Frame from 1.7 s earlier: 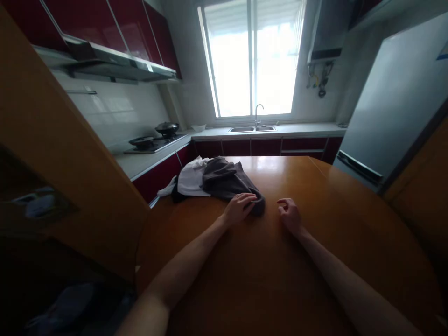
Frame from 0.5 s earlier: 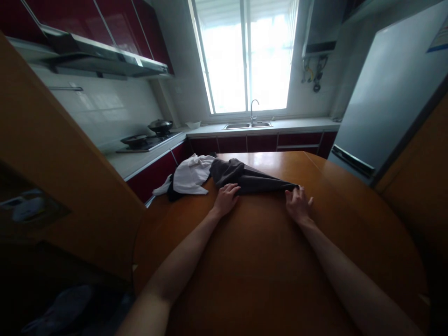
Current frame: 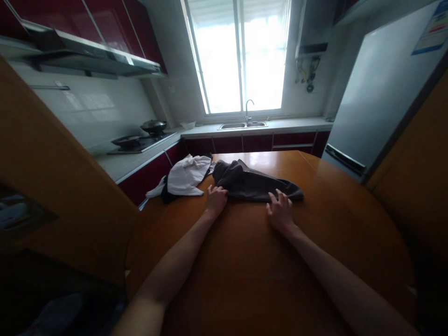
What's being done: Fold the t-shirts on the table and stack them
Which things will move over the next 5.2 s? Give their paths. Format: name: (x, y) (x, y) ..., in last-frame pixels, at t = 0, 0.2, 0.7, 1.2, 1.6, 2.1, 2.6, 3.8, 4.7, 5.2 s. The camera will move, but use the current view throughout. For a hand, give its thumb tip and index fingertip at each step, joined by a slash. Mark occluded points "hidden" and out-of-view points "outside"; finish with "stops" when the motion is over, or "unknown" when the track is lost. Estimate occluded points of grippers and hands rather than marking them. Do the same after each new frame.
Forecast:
dark gray printed t-shirt: (249, 183) (252, 184) (256, 190) (255, 187) (261, 186) (259, 184) (259, 185) (261, 186) stops
left hand: (226, 194)/(230, 194) (238, 199)/(240, 198) (225, 187)/(228, 181) (229, 192)/(227, 193) (228, 186)/(229, 181) (226, 190)/(226, 189) (225, 185)/(228, 187) (233, 193)/(236, 190) (241, 197)/(244, 197) (223, 188)/(219, 180)
right hand: (269, 204)/(270, 193) (267, 207)/(270, 199) (283, 197)/(283, 192) (271, 203)/(268, 208) (296, 193)/(291, 187) (289, 195)/(287, 189) (287, 190)/(288, 190) (295, 192)/(292, 186) (281, 193)/(274, 186) (279, 198)/(275, 196)

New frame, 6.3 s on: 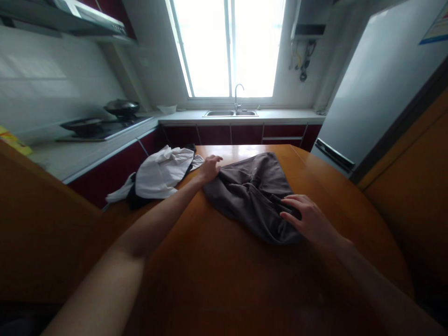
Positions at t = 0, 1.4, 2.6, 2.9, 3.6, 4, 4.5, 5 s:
dark gray printed t-shirt: (253, 194) (253, 223) (260, 232) (252, 227) (250, 232) (246, 232) (243, 228) (243, 221)
left hand: (219, 168)/(223, 161) outside (198, 220)/(198, 217) (135, 249)/(126, 236) (194, 193)/(188, 192) (200, 181)/(197, 175) (201, 165)/(196, 161) unknown
right hand: (282, 214)/(280, 206) (341, 299)/(333, 300) (322, 231)/(323, 232) (371, 236)/(374, 238) (295, 179)/(297, 180) unknown

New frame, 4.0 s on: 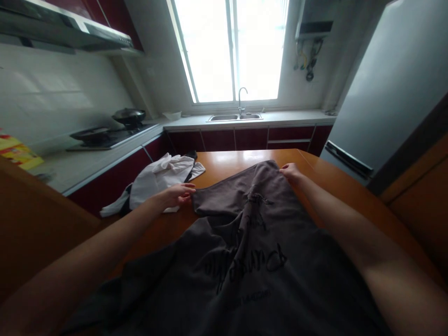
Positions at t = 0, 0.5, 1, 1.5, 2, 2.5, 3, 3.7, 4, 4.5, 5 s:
dark gray printed t-shirt: (249, 252) (245, 247) (246, 236) (245, 232) (249, 230) (248, 229) (248, 229) (249, 244) (251, 259) (254, 287) (252, 259)
left hand: (197, 193)/(195, 187) (199, 175)/(195, 171) unknown

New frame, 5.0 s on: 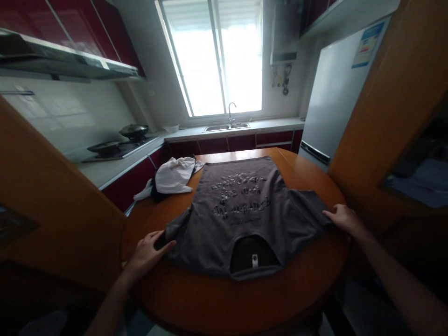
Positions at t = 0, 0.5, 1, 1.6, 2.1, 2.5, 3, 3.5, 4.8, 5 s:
left hand: (172, 239)/(165, 234) (169, 237)/(165, 235) (170, 238)/(163, 229) (173, 239)/(166, 235) (153, 226)/(156, 228) (158, 221)/(157, 215) (204, 283)/(211, 267) (205, 284)/(213, 282) (246, 221)/(247, 208) (246, 204)/(244, 194)
right hand: (324, 211)/(331, 213) (345, 192)/(347, 192) (322, 222)/(318, 217) (313, 251)/(306, 248) (314, 245)/(307, 234) (314, 248)/(309, 235) (300, 268)/(293, 258) (298, 263)/(298, 273) (252, 216)/(252, 204) (248, 206)/(251, 195)

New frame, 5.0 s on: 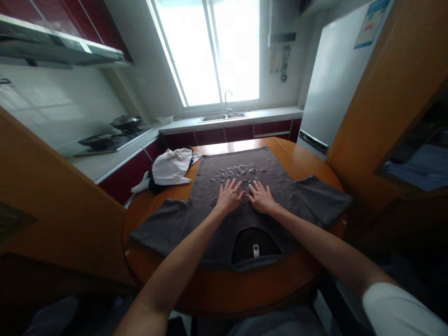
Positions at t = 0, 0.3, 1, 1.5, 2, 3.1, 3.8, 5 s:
left hand: (245, 193)/(242, 184) (239, 190)/(239, 183) (216, 187)/(217, 182) (201, 173)/(203, 170) (206, 155)/(208, 155) (239, 211)/(242, 198) (250, 258)/(258, 236) (234, 272)/(240, 266)
right hand: (247, 195)/(249, 184) (245, 183)/(244, 179) (273, 159)/(263, 158) (272, 157)/(262, 158) (265, 146)/(257, 149) (259, 206)/(253, 193) (273, 247)/(264, 230) (282, 262)/(277, 259)

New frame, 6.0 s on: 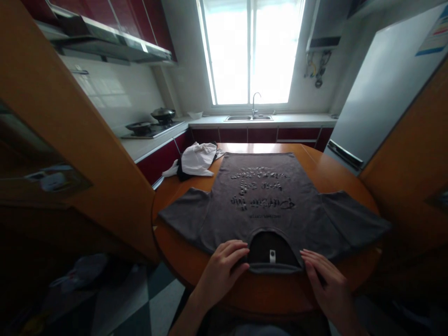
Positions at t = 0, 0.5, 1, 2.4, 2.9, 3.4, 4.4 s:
left hand: (247, 265)/(251, 253) (214, 257)/(220, 250) (209, 245)/(212, 248) (228, 163)/(225, 160) (233, 158)/(226, 156) stops

